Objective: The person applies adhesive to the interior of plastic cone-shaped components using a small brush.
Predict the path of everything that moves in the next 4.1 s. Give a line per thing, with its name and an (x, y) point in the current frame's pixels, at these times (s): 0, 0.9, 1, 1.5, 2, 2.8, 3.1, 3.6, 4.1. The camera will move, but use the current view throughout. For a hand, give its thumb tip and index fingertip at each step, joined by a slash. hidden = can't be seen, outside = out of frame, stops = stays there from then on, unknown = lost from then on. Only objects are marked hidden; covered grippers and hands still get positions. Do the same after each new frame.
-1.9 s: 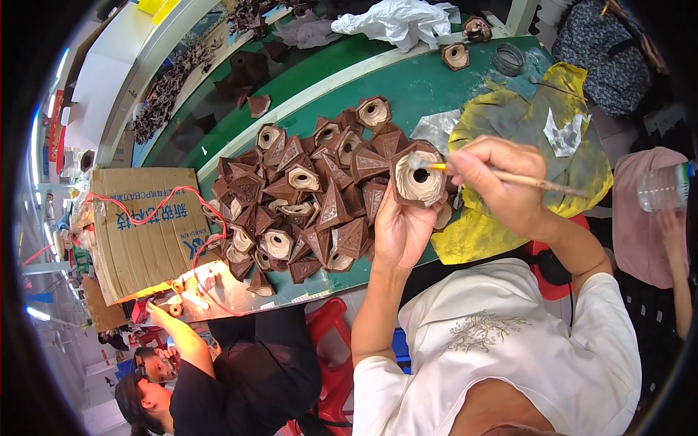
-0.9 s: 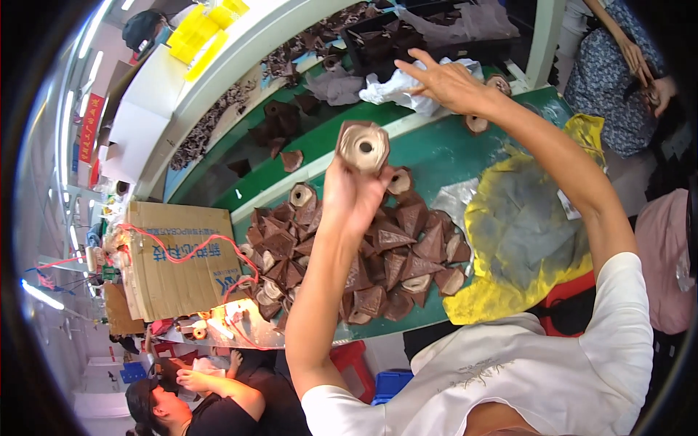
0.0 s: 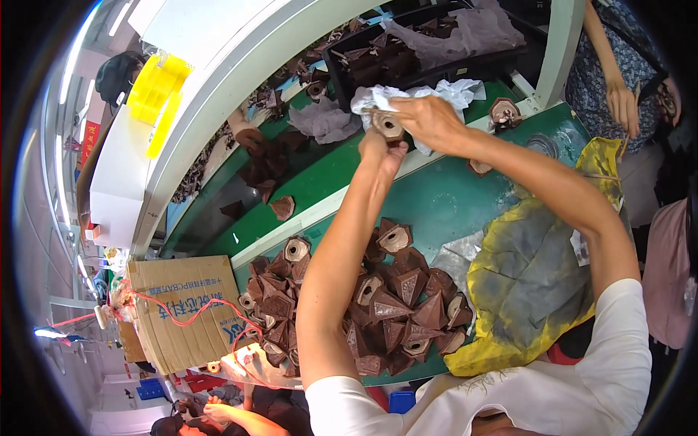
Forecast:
small wooden-handled brush: hidden (368, 134) (368, 152) (423, 275) (415, 372) (412, 356) (401, 365) (402, 379) (407, 379)
crumpled white cloth: (420, 101) (383, 132) (367, 143) (387, 150) stops
brown faceted plastic cone: (388, 125) (263, 187) (261, 202) stops
brown faceted plastic cone: (296, 251) (296, 251) (296, 251) (280, 255) (342, 320) (352, 315) (353, 317) (358, 316) (360, 315)
left hand: (375, 119)/(385, 115) (254, 174)/(245, 179) (297, 227)/(274, 215) (275, 247)/(280, 225) (314, 319)/(326, 284) (326, 319)/(332, 287) (329, 323)/(330, 291) (331, 320)/(333, 293) (333, 319)/(334, 292)
right hand: (397, 125)/(396, 119) (382, 132)/(371, 127) (368, 155)/(360, 148) (396, 270)/(394, 267) (379, 359)/(372, 354) (378, 341)/(375, 339) (370, 353)/(364, 351) (378, 370)/(372, 366) (381, 373)/(377, 368)

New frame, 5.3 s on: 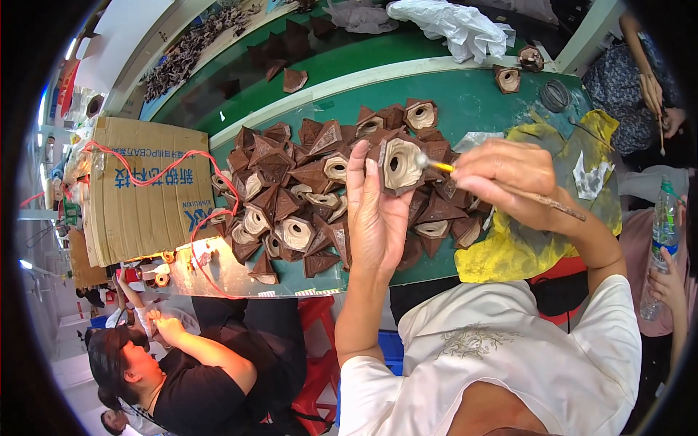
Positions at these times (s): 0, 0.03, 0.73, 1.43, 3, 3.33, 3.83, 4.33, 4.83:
small wooden-handled brush: (502, 187) (501, 186) (483, 196) (486, 192) (493, 216) (501, 186) (501, 176) (501, 172) (499, 164)
brown faceted plastic cone: (400, 165) (400, 165) (406, 164) (403, 167) (413, 164) (417, 165) (415, 161) (387, 82) (261, 92)
right hand: (465, 193)/(464, 182) (465, 190)/(464, 178) (446, 190)/(445, 176) (453, 182)/(454, 171) (465, 218)/(464, 203) (473, 185)/(472, 169) (471, 174)/(472, 160) (480, 172)/(477, 163) (482, 160)/(476, 152)

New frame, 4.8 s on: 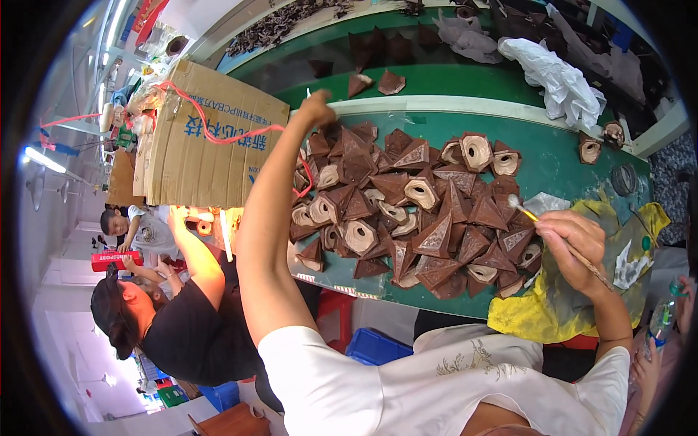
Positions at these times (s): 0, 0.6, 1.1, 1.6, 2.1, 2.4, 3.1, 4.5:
small wooden-handled brush: (561, 242) (575, 241) (532, 262) (538, 275) (542, 269) (541, 283) (529, 283) (542, 283)
brown faceted plastic cone: hidden (416, 131) (461, 205) (461, 216) (463, 220) (462, 219) (470, 221) (470, 223)
left hand: (335, 112)/(328, 93) (375, 114)/(412, 110) (419, 185)/(457, 178) (419, 194)/(456, 186) (427, 199)/(457, 190) (426, 201)/(453, 188) (431, 200)/(467, 198) (435, 206)/(456, 192)
right hand: (547, 233)/(546, 225) (554, 225)/(555, 222) (495, 238)/(499, 232) (502, 246)/(511, 241) (505, 250)/(512, 247) (506, 261)/(515, 254) (496, 266)/(500, 261) (505, 269)/(516, 260)

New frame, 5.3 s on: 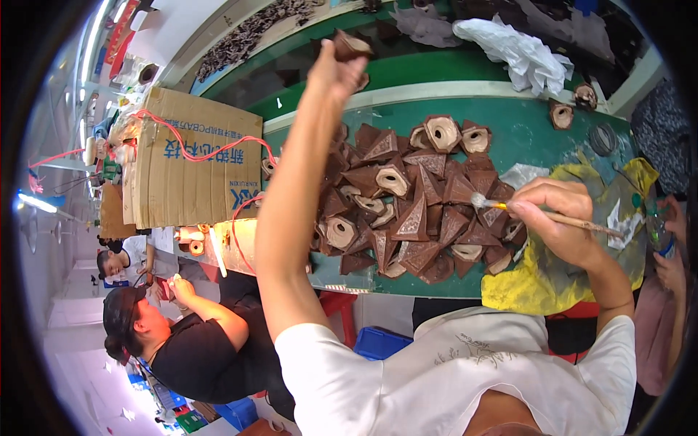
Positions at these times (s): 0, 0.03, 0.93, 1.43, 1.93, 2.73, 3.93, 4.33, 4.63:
small wooden-handled brush: (549, 216) (548, 215) (558, 207) (516, 217) (506, 211) (514, 203) (534, 188) (537, 195) (508, 223)
brown faceted plastic cone: (350, 46) (332, 41) (297, 63) stops
brown faceted plastic cone: hidden hidden (369, 123) (426, 177) (433, 181) (438, 183) (434, 188) (431, 186) (436, 185)
left hand: (321, 39)/(347, 42) (304, 36)/(329, 40) (355, 122)/(379, 111) (414, 166)/(425, 156) (418, 169)/(429, 159) (423, 171)/(438, 163) (401, 171)/(422, 164) (410, 173)/(422, 162) (427, 175)/(434, 164)
right hand: (521, 207)/(522, 209) (521, 206)/(523, 208) (530, 197)/(529, 197) (479, 201)/(481, 190) (468, 201)/(466, 190) (466, 182)/(468, 188) (496, 165)/(488, 171) (504, 167)/(496, 172) (470, 197)/(473, 194)

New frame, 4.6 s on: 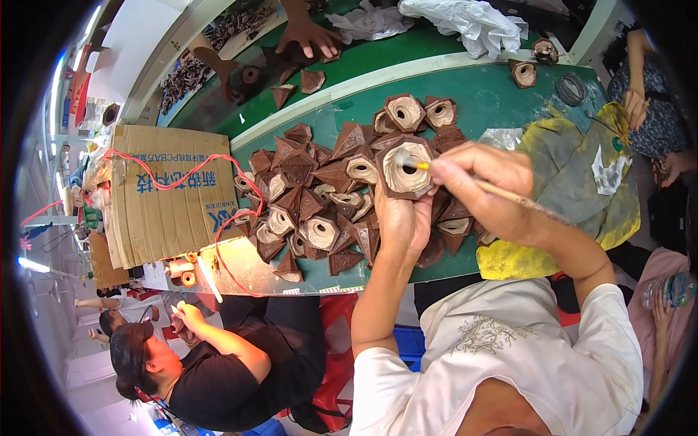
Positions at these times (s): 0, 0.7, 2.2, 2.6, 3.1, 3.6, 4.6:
small wooden-handled brush: (485, 187) (479, 164) (515, 141) (476, 175) (487, 172) (482, 185) (487, 202)
brown faceted plastic cone: (407, 167) (407, 168) (369, 152) (394, 158) (394, 161) (397, 163) (409, 167)
left hand: (395, 159)/(400, 146) (395, 156)/(407, 146) (336, 132)/(360, 125) (356, 133)/(378, 130) (349, 134)/(379, 140) (350, 137)/(380, 143) (371, 140)/(392, 139)
right hand: (440, 169)/(442, 165) (431, 161)/(434, 164) (477, 123)/(478, 136) (425, 158)/(429, 163) (439, 153)/(445, 152) (434, 174)/(446, 164) (437, 199)/(441, 196)

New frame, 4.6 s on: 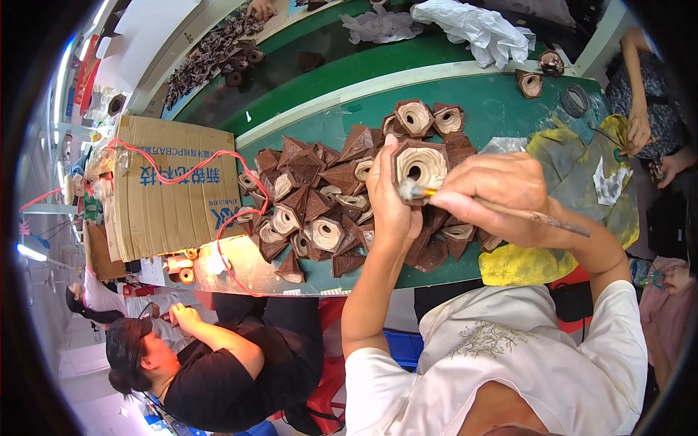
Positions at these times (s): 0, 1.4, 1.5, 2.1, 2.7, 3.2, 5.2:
small wooden-handled brush: (495, 207) (531, 149) (531, 149) (542, 141) (539, 158) (510, 191) (506, 185)
brown faceted plastic cone: (419, 171) (403, 131) (392, 113) (248, 88) stops
brown faceted plastic cone: (413, 118) (413, 118) (413, 118) (417, 107) (405, 121) (409, 153) (420, 146)
left hand: (382, 143)/(402, 144) (360, 102)/(386, 110) (353, 90)/(378, 97) (426, 138)/(401, 109) (333, 118)/(403, 109) (346, 135)/(404, 147) (361, 144)/(401, 140)
right hand: (447, 203)/(452, 200) (488, 139)/(492, 137) (492, 138)/(496, 136) (517, 127)/(518, 128) (498, 140)/(503, 135) (459, 187)/(474, 176) (464, 181)/(476, 178)

